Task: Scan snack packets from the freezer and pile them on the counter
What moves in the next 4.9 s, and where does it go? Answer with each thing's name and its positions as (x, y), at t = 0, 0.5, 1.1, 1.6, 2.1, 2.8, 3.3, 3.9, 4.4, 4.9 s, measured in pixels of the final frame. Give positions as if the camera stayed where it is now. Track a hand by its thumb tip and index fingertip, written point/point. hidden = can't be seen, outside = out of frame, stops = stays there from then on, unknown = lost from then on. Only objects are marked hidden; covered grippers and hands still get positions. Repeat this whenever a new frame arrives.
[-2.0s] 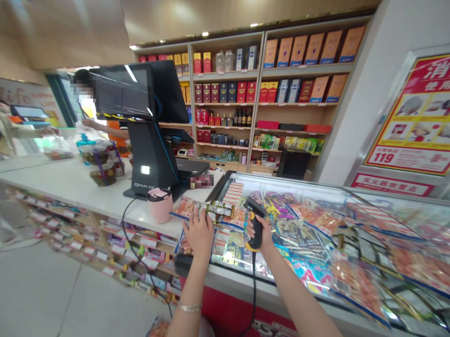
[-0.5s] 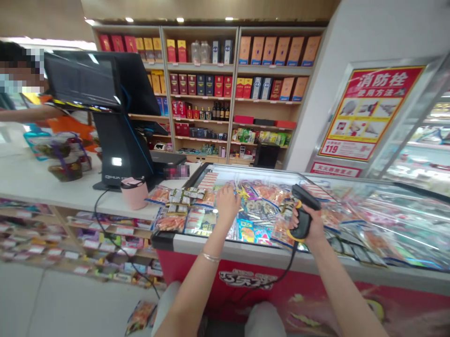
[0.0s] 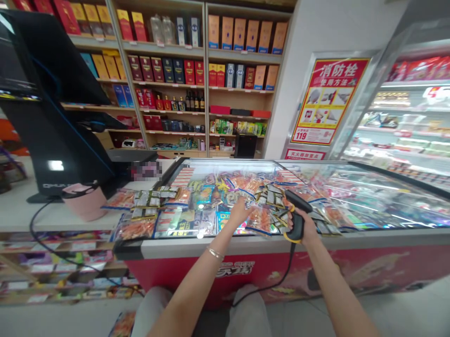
black and yellow barcode scanner: (297, 215) (295, 221) (260, 198) (234, 192) (232, 195) (229, 198) (235, 193) (199, 199) (190, 208) (199, 206)
orange snack packet with blue edge: (259, 219) (262, 220) (219, 182) (208, 179) (204, 179) (200, 180) (203, 178) (131, 198) (118, 208) (120, 208)
left hand: (254, 208)/(247, 199) (265, 232)/(253, 200) (225, 188)/(210, 169) (213, 184)/(198, 170) unknown
right hand: (295, 209)/(292, 211) (292, 215)/(290, 216) (257, 193)/(256, 194) (229, 188)/(230, 192) (225, 193)/(227, 198) (223, 198)/(228, 204) (230, 190)/(230, 191) (198, 194)/(196, 196) (189, 201)/(190, 208) (198, 199)/(197, 207)

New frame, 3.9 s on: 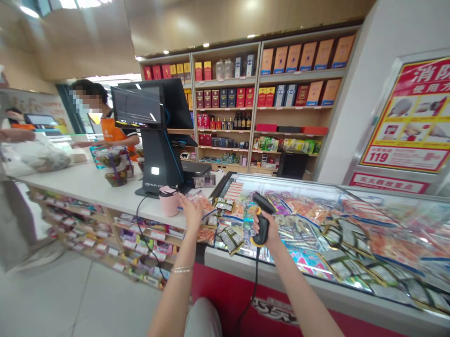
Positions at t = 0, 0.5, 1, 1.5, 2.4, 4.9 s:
black and yellow barcode scanner: (262, 217) (252, 224) (261, 224) (389, 253) (442, 300) (313, 228)
orange snack packet with blue edge: (199, 203) (192, 210) (192, 209) (188, 211) stops
small silver and green snack packet: hidden hidden hidden hidden (337, 253) (268, 196)
left hand: (198, 199)/(182, 192) (197, 216)/(189, 207) (198, 212)/(191, 204) (267, 215)/(258, 204) (349, 267)/(330, 236) (271, 201)/(266, 196)
right hand: (262, 212)/(258, 213) (251, 217)/(250, 224) (261, 218)/(258, 225) (386, 248)/(374, 244) (437, 286)/(426, 285) (308, 219)/(304, 221)

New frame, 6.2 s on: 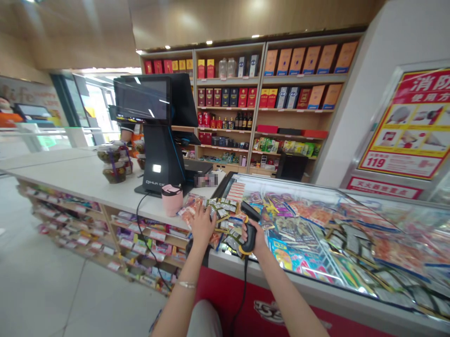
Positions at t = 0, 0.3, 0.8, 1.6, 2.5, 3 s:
black and yellow barcode scanner: (250, 227) (250, 227) (265, 226) (405, 265) stops
left hand: (214, 213)/(211, 207) (215, 213)/(212, 207) (216, 210)/(213, 205) (327, 233)/(324, 219) (319, 226)/(313, 216) (320, 227)/(315, 223)
right hand: (249, 220)/(246, 223) (250, 219)/(247, 224) (264, 220)/(262, 223) (404, 258)/(394, 255) (404, 257)/(392, 254) (402, 257)/(391, 254)

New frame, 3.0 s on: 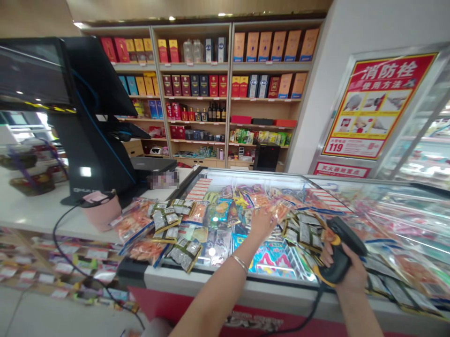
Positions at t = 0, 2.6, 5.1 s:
black and yellow barcode scanner: (340, 253) (258, 206) hidden
clear packet of orange snacks: (271, 208) hidden (160, 187)
right hand: (340, 245)/(332, 242) (256, 199)/(254, 201) unknown

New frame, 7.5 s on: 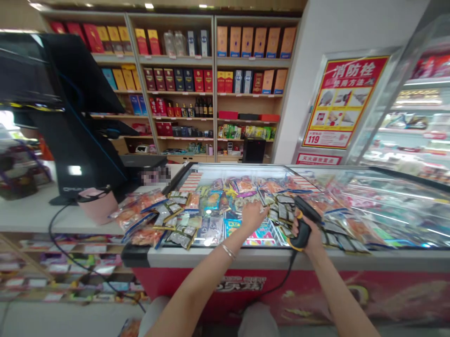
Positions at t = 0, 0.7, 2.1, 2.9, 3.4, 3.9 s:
black and yellow barcode scanner: (304, 223) (308, 224) (255, 199) (257, 198) (253, 197) (213, 196)
small silver and green snack packet: (273, 213) (272, 213) (227, 176) (225, 175) (228, 175) (166, 186)
left hand: (267, 207)/(261, 208) (271, 212)/(267, 218) (230, 185)/(228, 185) (227, 185)/(226, 182) (229, 185)/(228, 182) (178, 178)/(175, 183)
right hand: (300, 217)/(297, 216) (307, 219)/(303, 217) (253, 192)/(251, 195) (255, 193)/(253, 195) (250, 192)/(250, 196) (212, 191)/(211, 194)

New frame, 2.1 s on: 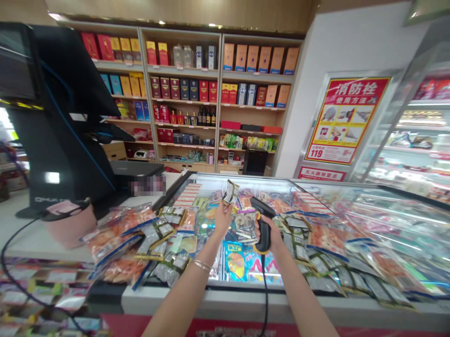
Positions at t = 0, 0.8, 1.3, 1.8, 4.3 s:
black and yellow barcode scanner: (264, 224) (266, 222) (261, 221) (213, 217) (279, 222)
small silver and green snack packet: (231, 192) (227, 191) (231, 192) (158, 202) hidden
left hand: (233, 203)/(231, 202) (230, 202)/(228, 199) (232, 204)/(231, 199) (173, 193)/(169, 198) (232, 205)/(231, 209)
right hand: (261, 215)/(258, 218) (264, 216)/(261, 218) (258, 215)/(258, 219) (212, 211)/(211, 214) (275, 213)/(274, 216)

